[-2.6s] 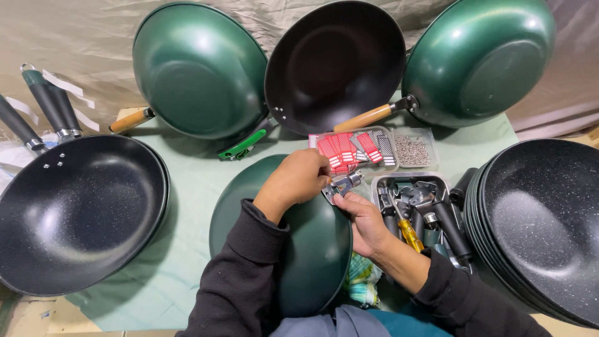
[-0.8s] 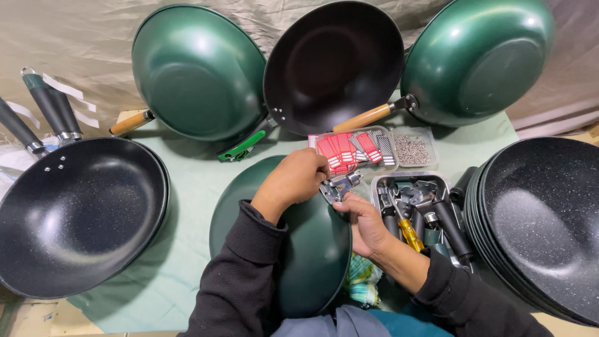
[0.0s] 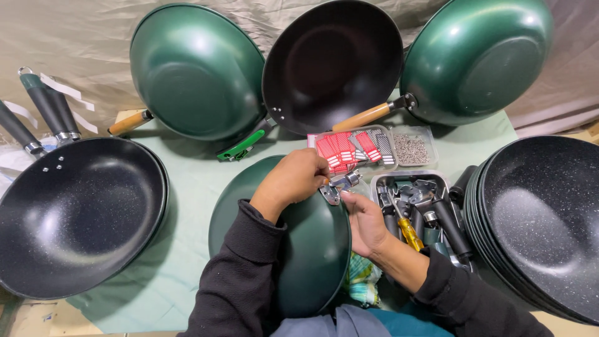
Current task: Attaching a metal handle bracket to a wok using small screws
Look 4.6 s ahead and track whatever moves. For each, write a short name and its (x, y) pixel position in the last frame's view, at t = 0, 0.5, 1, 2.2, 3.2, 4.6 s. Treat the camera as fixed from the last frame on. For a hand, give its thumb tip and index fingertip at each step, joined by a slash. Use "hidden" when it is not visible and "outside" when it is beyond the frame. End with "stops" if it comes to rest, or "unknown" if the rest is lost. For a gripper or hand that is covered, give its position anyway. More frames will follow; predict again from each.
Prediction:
green wok with black speckled interior: (284, 238) (284, 238) (283, 238) (284, 237) (284, 238) (236, 214)
metal handle bracket: (339, 185) (339, 186) (339, 184) (339, 185) (339, 185) (154, 250)
left hand: (327, 180)/(323, 181) (326, 180)/(323, 180) (324, 180)/(320, 181) (324, 180)/(321, 180) (324, 179)/(322, 179) (178, 272)/(176, 250)
right hand: (342, 198)/(328, 198) (330, 201)/(325, 199) (333, 202)/(330, 202) (333, 202)/(331, 202) (330, 202)/(328, 202) (177, 263)/(179, 249)

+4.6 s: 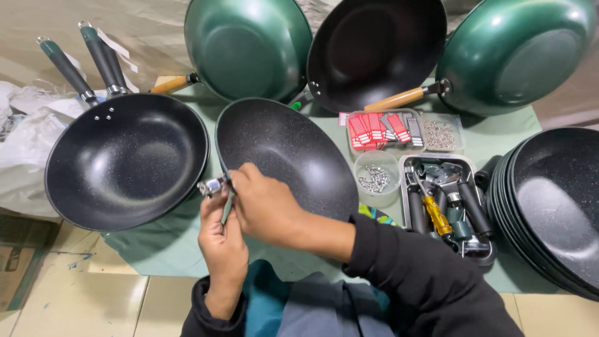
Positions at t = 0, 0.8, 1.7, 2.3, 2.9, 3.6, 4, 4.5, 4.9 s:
green wok with black speckled interior: (288, 164) (275, 180) (271, 186) (270, 188) (271, 188) (273, 186) (275, 186) (279, 189) (284, 189)
metal handle bracket: (213, 186) (194, 222) (193, 220) (189, 222) (192, 221) stops
left hand: (232, 210)/(231, 191) (203, 229)/(207, 237) (213, 223)/(208, 214) (211, 226)/(206, 220) (212, 225)/(209, 219) (215, 224)/(210, 216) (216, 221)/(216, 217) (218, 216)/(212, 209) (204, 229)/(201, 228)
right hand: (235, 200)/(235, 189) (213, 224)/(214, 216) (353, 154)/(353, 154) (365, 175)/(365, 175) (374, 177)/(371, 175) (368, 177)/(368, 177) (382, 171)/(379, 168) (289, 193)/(291, 190) (218, 221)/(221, 217)

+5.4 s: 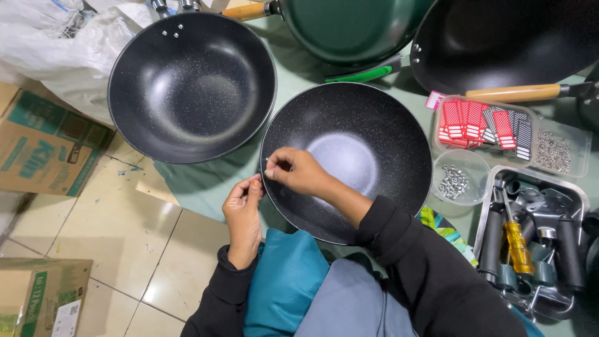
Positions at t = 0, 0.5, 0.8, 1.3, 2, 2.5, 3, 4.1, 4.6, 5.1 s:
small silver screw: (267, 173) (261, 177) (275, 159) hidden hidden hidden hidden (275, 168) stops
left hand: (256, 181)/(257, 175) (255, 177)/(257, 174) (233, 177)/(236, 176) (248, 164)/(253, 164) (241, 162)/(244, 159) (240, 161)/(242, 161) (238, 165)/(241, 165) (245, 172)/(244, 171) stops
right hand: (268, 173)/(268, 171) (261, 179)/(262, 175) (275, 160)/(276, 158) (278, 163)/(273, 155) (276, 164)/(274, 162) (271, 169)/(272, 165) (275, 168)/(274, 164) stops

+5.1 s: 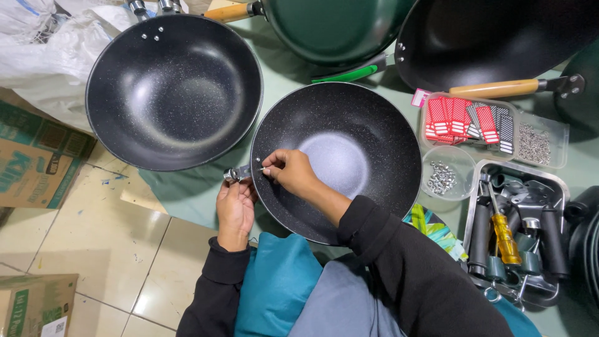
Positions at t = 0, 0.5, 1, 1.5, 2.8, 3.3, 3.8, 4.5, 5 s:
left hand: (235, 177)/(236, 175) (232, 178)/(235, 175) (229, 177)/(234, 175) (232, 175)/(235, 174) (254, 173)/(249, 178) (254, 178)/(249, 183) (261, 176)/(256, 176) (255, 176)/(248, 179) (258, 173)/(251, 177)
right hand: (265, 172)/(264, 166) (266, 168)/(265, 165) (268, 166)/(266, 163) (264, 169)/(263, 166) (258, 209)/(260, 171) stops

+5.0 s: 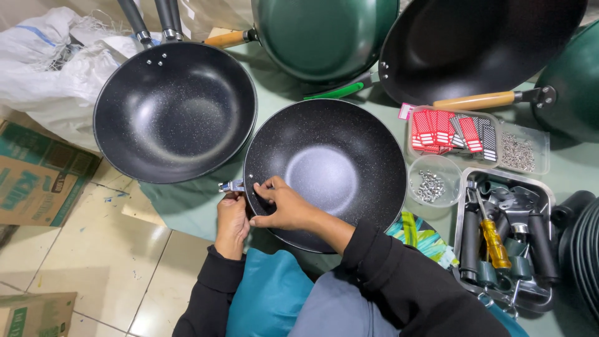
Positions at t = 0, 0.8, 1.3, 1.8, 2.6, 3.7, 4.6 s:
right hand: (254, 220)/(255, 186) (254, 223)/(254, 187) (254, 223)/(255, 187) (255, 222)/(256, 187) (254, 222)/(255, 187) (254, 222)/(255, 187) (259, 200)/(257, 184)

